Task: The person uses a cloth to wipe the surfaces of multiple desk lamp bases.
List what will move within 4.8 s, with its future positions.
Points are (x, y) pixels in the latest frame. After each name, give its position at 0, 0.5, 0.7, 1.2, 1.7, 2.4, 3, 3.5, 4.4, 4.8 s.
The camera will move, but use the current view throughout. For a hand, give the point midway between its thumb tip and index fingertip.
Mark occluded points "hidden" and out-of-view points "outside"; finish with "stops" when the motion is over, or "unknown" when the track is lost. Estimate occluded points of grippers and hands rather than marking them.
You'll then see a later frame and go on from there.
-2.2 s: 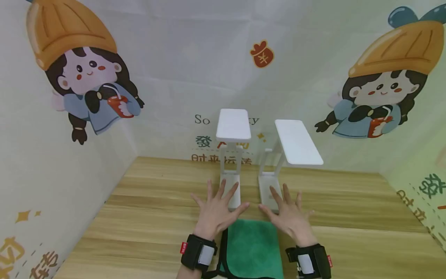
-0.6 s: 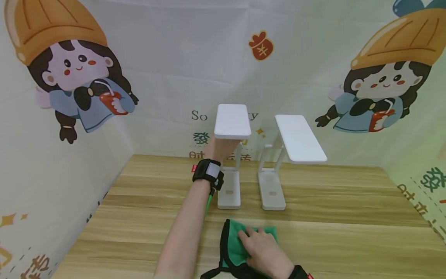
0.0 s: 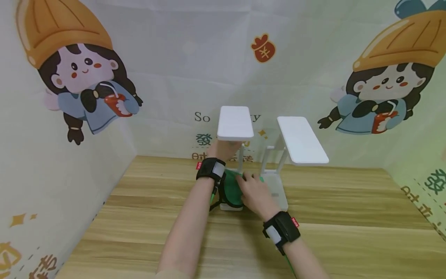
green cloth with black trim: (236, 190) (235, 188) (235, 194) (235, 196) (236, 192) (236, 201) stops
right hand: (232, 182) (221, 185) (221, 191) (219, 191) (219, 186) (222, 191) (224, 188) stops

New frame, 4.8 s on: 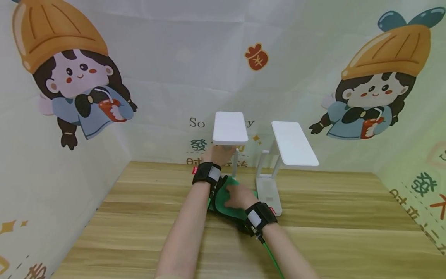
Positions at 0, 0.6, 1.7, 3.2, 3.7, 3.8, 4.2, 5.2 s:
right hand: (221, 193) (216, 197) (212, 207) (216, 193) stops

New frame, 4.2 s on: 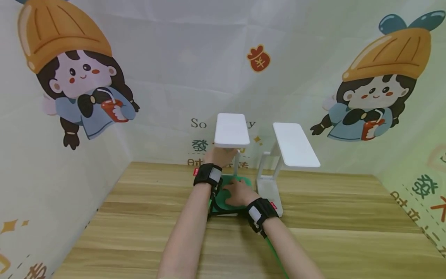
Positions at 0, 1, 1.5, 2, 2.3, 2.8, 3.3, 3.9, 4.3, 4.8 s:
green cloth with black trim: (231, 195) (231, 196) (228, 195) (228, 197) (228, 203) (227, 201) (227, 206) (229, 207) stops
right hand: (219, 192) (217, 193) (211, 195) (211, 193) (206, 195) (207, 196) (209, 205) (212, 202) stops

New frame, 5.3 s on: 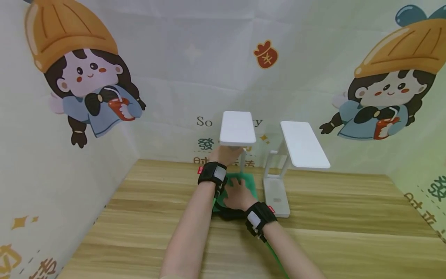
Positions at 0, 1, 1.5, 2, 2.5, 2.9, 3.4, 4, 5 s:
green cloth with black trim: (236, 195) (235, 207) (236, 209) (237, 207) (237, 207) (238, 200) (240, 198) (240, 203) (235, 197)
right hand: (220, 190) (221, 195) (223, 196) (226, 187) (227, 186) (228, 184) (227, 185) (225, 189) (219, 190)

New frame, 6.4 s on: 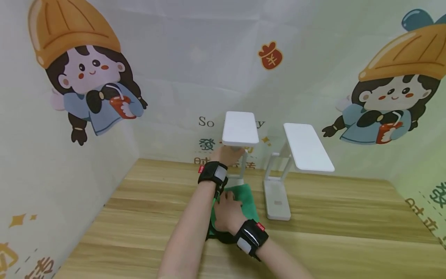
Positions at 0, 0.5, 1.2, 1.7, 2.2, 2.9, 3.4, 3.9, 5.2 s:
green cloth with black trim: (233, 212) (241, 217) (240, 212) (242, 213) (237, 212) (236, 212) (235, 212) (238, 202) (240, 215)
right hand: (213, 203) (221, 205) (218, 205) (220, 199) (218, 199) (220, 200) (219, 195) (224, 185) (228, 187)

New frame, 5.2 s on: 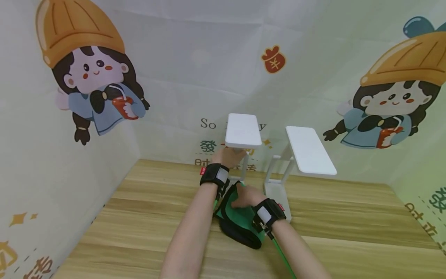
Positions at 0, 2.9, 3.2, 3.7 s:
green cloth with black trim: (240, 216) (235, 213) (232, 202) (233, 204)
right hand: (229, 188) (218, 205) (214, 193) (215, 198)

